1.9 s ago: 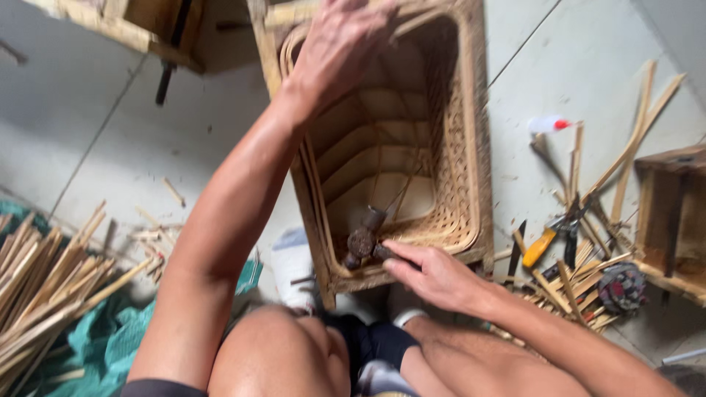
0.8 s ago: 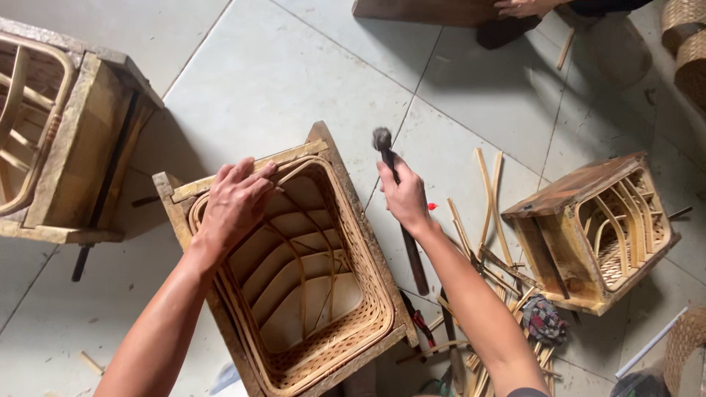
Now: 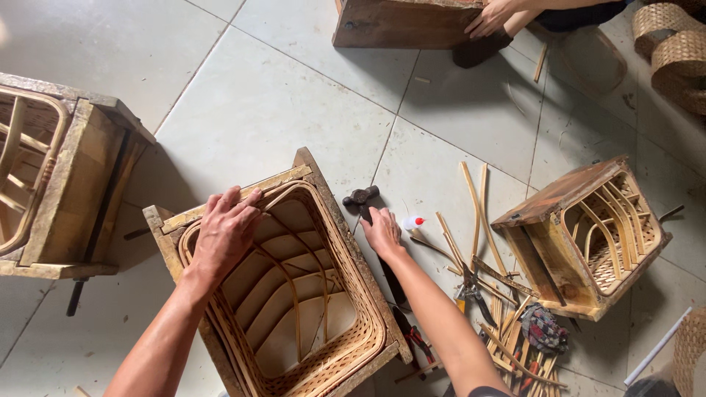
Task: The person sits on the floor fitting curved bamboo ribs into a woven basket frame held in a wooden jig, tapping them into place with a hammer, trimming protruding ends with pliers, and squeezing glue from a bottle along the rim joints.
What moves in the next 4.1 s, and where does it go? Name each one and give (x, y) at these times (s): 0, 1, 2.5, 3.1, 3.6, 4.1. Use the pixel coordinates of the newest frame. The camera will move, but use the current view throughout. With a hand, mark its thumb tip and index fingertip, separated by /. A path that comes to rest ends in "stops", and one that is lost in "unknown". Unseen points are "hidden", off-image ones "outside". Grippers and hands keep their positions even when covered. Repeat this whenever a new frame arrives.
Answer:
ball-peen hammer: (382, 245) (367, 242) stops
left hand: (264, 214)/(259, 209) (257, 213)/(255, 203) (264, 205)/(257, 183) (260, 209)/(257, 187) (253, 210)/(256, 190) (244, 213)/(244, 202)
right hand: (353, 205)/(362, 194) (262, 306)/(261, 300) (307, 266)/(305, 276) (345, 241)/(325, 233) (340, 246)/(323, 239) (374, 211)/(368, 196)

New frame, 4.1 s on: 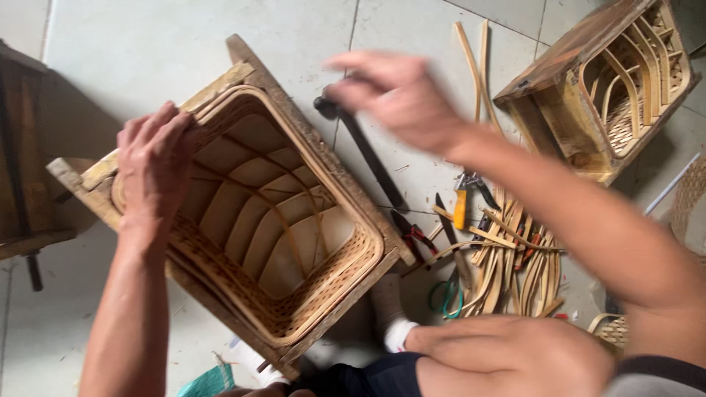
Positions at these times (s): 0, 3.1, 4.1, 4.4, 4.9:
curved bamboo strip: (477, 77) (309, 160) (313, 173) (302, 167) (283, 172)
right hand: (349, 95)/(340, 77) (251, 130)/(234, 104) (249, 147)/(236, 123) (238, 149)/(228, 105) (372, 139)/(374, 117)

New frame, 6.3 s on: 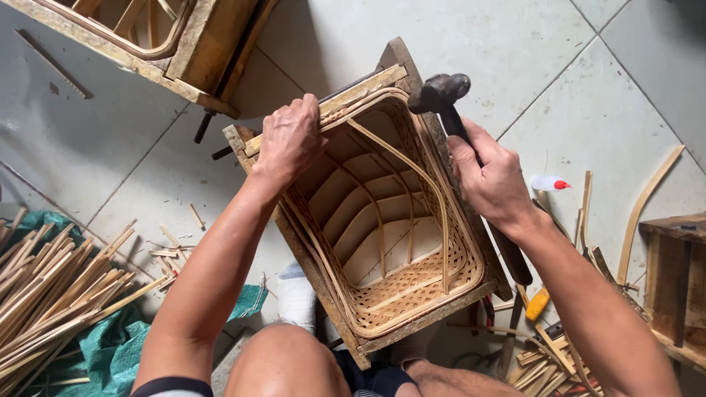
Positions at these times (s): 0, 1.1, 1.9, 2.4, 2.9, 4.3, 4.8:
ball-peen hammer: (477, 176) (342, 289) (325, 255) (262, 263) (250, 264) (496, 323) (452, 353)
woven basket in wooden jig: (373, 210) (366, 196) (366, 196) (363, 196) (366, 197) (326, 202) (328, 197)
left hand: (327, 135)/(308, 114) (264, 196)/(235, 196) (294, 173)/(258, 152) (287, 148)/(269, 139) (292, 173)/(262, 151) (350, 308)/(362, 280) (345, 309)/(362, 281)
right hand: (452, 139)/(448, 116) (373, 210)/(336, 214) (308, 237)/(307, 226) (256, 265)/(258, 237) (246, 272)/(250, 237) (472, 305)/(477, 297) (447, 357)/(447, 324)

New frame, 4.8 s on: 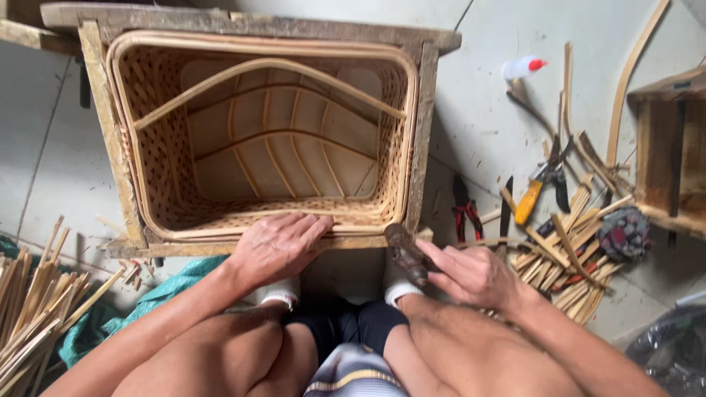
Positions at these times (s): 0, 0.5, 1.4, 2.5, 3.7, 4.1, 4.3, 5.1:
ball-peen hammer: (436, 270) (465, 210) (480, 141) (451, 132) stops
woven basket in wooden jig: (265, 135) (269, 136) (283, 133) (287, 138) (236, 167) (290, 120) (285, 116) (279, 114)
curved bamboo strip: (623, 77) (623, 77) (623, 77) (623, 77) (639, 35) (539, 32) (403, 28) (233, 81)
left hand: (317, 254)/(327, 220) (318, 252)/(327, 215) (353, 57)/outside (249, 38)/outside (139, 203)/(118, 201) (167, 166)/(139, 165) (164, 151)/(114, 142) (167, 157)/(123, 143)
right hand: (432, 276)/(425, 243) (439, 201)/(442, 182) (475, 112)/(473, 91) (346, 63)/(334, 70) (610, 29)/(671, 7) unknown

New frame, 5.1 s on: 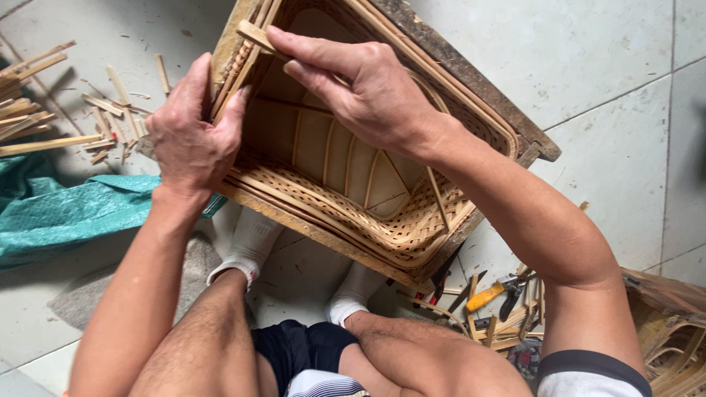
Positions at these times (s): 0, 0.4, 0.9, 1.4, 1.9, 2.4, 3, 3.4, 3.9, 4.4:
woven basket in wooden jig: (364, 127) (361, 124) (368, 124) (375, 143) (365, 147) (365, 148) (367, 154) (359, 153) (359, 153) (344, 149)
curved bamboo strip: (381, 99) (376, 114) (380, 109) (377, 124) (376, 135) stops
left hand: (240, 92)/(209, 51) (242, 86)/(219, 38) (231, 103)/(252, 63) (277, 89)/(266, 41) (391, 83)/(427, 46) (409, 83)/(438, 23) (435, 66)/(426, 33) (430, 100)/(425, 37) (414, 109)/(392, 36) (473, 156)/(474, 92)
right hand: (294, 71)/(273, 26) (288, 90)/(267, 64) (286, 99)/(268, 79) (455, 145)/(442, 133) (455, 129)/(437, 129) (441, 95)/(420, 105) (436, 99)/(411, 116) (434, 122)/(469, 85) (432, 112)/(465, 76) (531, 245)/(556, 236)

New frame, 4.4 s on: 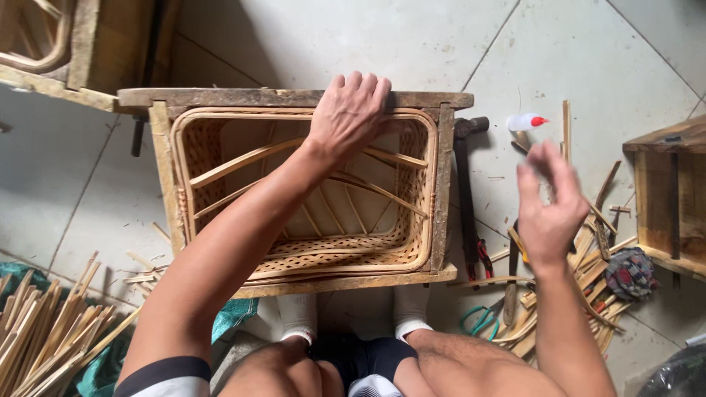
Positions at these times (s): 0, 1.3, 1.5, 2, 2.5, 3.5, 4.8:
woven basket in wooden jig: (303, 190) (312, 178) (301, 182) (290, 185) (299, 185) (317, 175) (297, 184)
dark-bladed knife: (512, 270) (512, 270) (512, 270) (512, 270) (515, 284) (443, 299) (539, 261)
left hand: (410, 125)/(372, 77) (315, 285)/(308, 264) (316, 289)/(310, 265) (332, 296)/(330, 257) (353, 274)/(352, 250) (358, 257)/(339, 256) (340, 279)/(377, 255)
right hand: (517, 162)/(533, 140) (377, 280)/(362, 255) (377, 285)/(367, 259) (535, 225)/(538, 222) (511, 263)/(515, 265) (452, 295)/(421, 259) (529, 242)/(551, 214)

